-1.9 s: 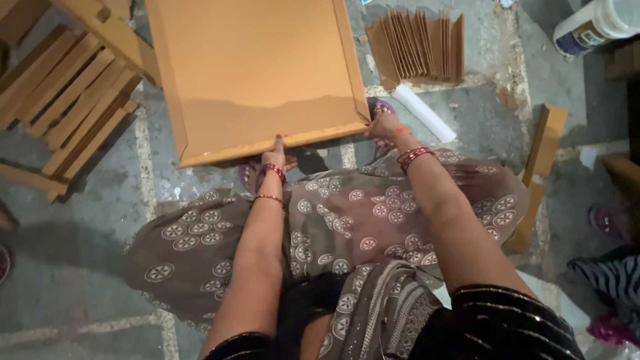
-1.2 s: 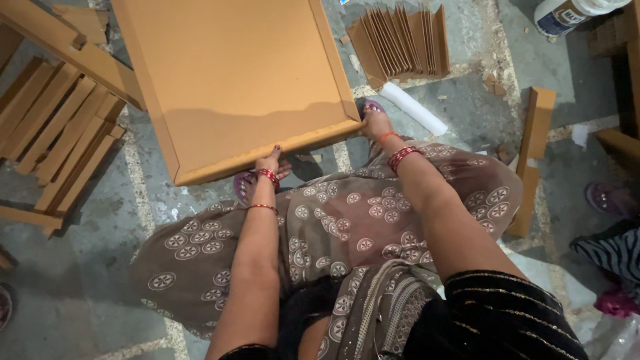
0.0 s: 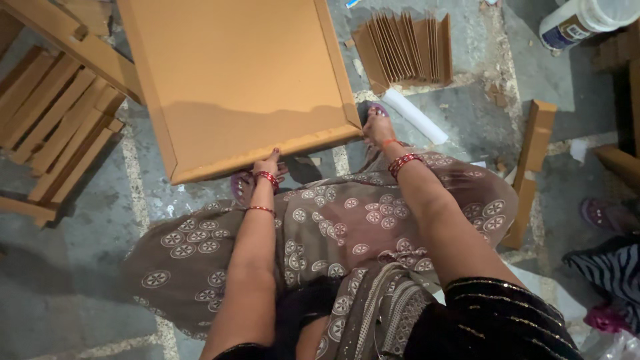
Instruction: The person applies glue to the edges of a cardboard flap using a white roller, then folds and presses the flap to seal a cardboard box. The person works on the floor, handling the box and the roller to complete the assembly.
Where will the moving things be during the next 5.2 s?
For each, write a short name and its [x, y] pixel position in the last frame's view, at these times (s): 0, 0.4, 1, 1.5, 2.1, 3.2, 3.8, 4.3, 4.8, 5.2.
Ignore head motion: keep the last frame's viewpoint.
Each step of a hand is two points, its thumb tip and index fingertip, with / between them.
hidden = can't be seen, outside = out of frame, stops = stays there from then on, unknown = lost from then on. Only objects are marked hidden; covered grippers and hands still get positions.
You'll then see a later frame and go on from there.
large flat brown cardboard box: [243, 80] [245, 78] [242, 81] [251, 64] [257, 64] [255, 8] [266, 17] [252, 62] [248, 46] [238, 11]
left hand: [278, 147]/[277, 156] [280, 145]/[279, 154] [280, 142]/[278, 156] [289, 137]/[280, 152] [242, 137]/[245, 157] [192, 152]/[190, 169] [193, 148]/[204, 166] [167, 150]/[174, 153] [173, 146]/[180, 151] [164, 141]/[179, 147]
right hand: [369, 109]/[365, 127] [366, 116]/[368, 122] [363, 118]/[367, 116] [338, 141]/[327, 110] [325, 132]/[322, 116] [308, 161]/[291, 125] [299, 156]/[293, 123] [398, 63]/[392, 61] [395, 83]/[384, 86] [396, 76]/[381, 78]

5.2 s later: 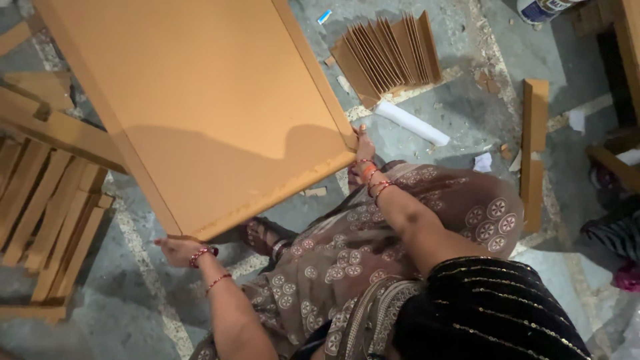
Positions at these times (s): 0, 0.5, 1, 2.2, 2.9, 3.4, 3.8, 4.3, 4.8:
large flat brown cardboard box: [198, 102] [207, 112] [234, 134] [220, 103] [214, 107] [204, 94] [182, 77] [202, 83] [205, 81]
left hand: [152, 239]/[169, 236] [154, 236]/[167, 235] [137, 246]/[154, 222] [201, 203]/[176, 197] [208, 199]/[190, 194] [275, 163]/[263, 151] [263, 170]/[252, 156] [274, 172]/[267, 155] [204, 192]/[191, 184]
right hand: [364, 121]/[351, 123] [356, 117]/[350, 119] [325, 129]/[339, 110] [330, 131]/[346, 121] [286, 173]/[282, 151] [289, 169]/[287, 150] [300, 145]/[301, 126] [304, 144]/[307, 127] [308, 151]/[306, 133]

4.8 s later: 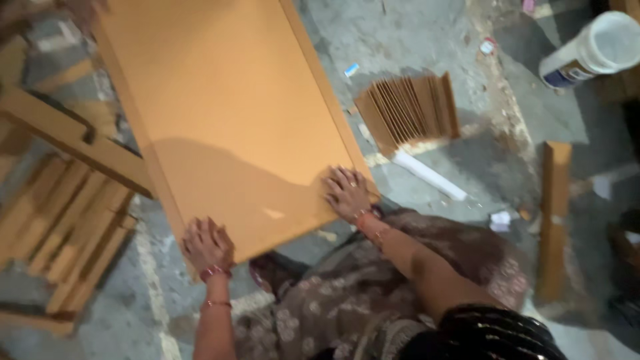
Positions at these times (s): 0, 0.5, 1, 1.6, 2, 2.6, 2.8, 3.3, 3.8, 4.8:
large flat brown cardboard box: [232, 122] [242, 143] [239, 113] [242, 130] [242, 115] [238, 135] [244, 123] [243, 147] [240, 135] [251, 149]
left hand: [218, 230]/[207, 220] [224, 227]/[211, 219] [294, 211]/[288, 196] [215, 234]/[196, 226] [211, 230]/[198, 222] [290, 221]/[283, 206] [293, 218]/[288, 203] [241, 236]/[229, 225] [206, 247]/[188, 244] [184, 255]/[183, 255]
right hand: [327, 197]/[327, 179] [321, 201]/[325, 180] [300, 212]/[298, 197] [343, 189]/[346, 169] [345, 185]/[350, 169] [294, 222]/[289, 205] [297, 217]/[294, 200] [339, 198]/[339, 179] [344, 189]/[348, 171] [355, 175]/[365, 156]

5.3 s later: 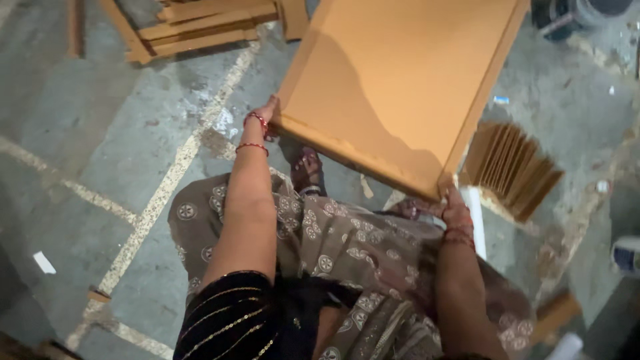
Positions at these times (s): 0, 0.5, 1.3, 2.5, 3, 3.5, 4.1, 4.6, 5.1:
large flat brown cardboard box: [398, 85] [417, 69] [397, 89] [381, 76] [384, 73] [380, 75] [385, 105] [390, 105] [394, 96]
left hand: [274, 97]/[273, 115] [281, 101]/[279, 112] [277, 102]/[281, 104] [278, 103]/[282, 107] [280, 101]/[281, 106] [287, 107]/[287, 112] [282, 104]/[284, 111] [285, 115]/[282, 117] [282, 117]/[278, 112]
right hand: [458, 173]/[447, 180] [449, 181]/[433, 191] [450, 182]/[440, 181] [445, 190]/[444, 182] [451, 183]/[439, 183] [443, 183]/[430, 188] [440, 190]/[425, 193] [431, 186]/[421, 189] [432, 186]/[423, 190]

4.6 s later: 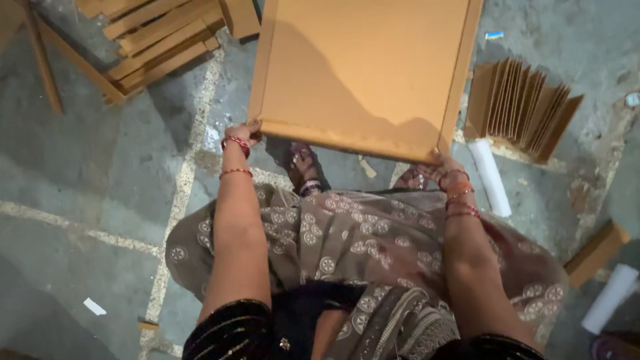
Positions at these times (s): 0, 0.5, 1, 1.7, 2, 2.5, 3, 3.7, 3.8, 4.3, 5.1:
large flat brown cardboard box: [365, 72] [367, 60] [366, 54] [356, 37] [352, 23] [353, 14] [352, 16] [362, 11] stops

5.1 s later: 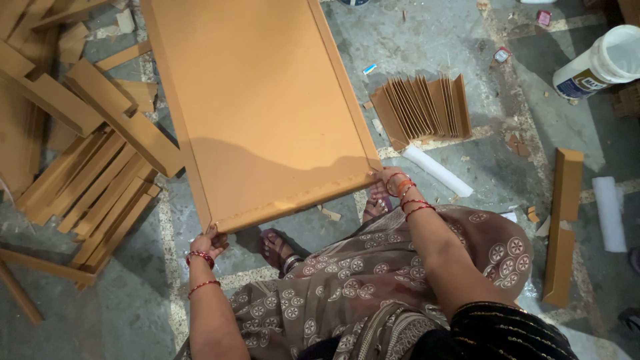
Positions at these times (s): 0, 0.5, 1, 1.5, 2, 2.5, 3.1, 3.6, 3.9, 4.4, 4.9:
left hand: [217, 223]/[219, 222] [214, 220]/[215, 220] [215, 220]/[217, 218] [212, 219]/[215, 216] [214, 221]/[211, 219] [213, 221]/[211, 219] [212, 220]/[207, 217] stops
right hand: [369, 174]/[372, 176] [368, 173]/[371, 177] [369, 173]/[372, 162] [369, 171]/[386, 162] [366, 168]/[369, 167] [365, 169]/[382, 157] stops

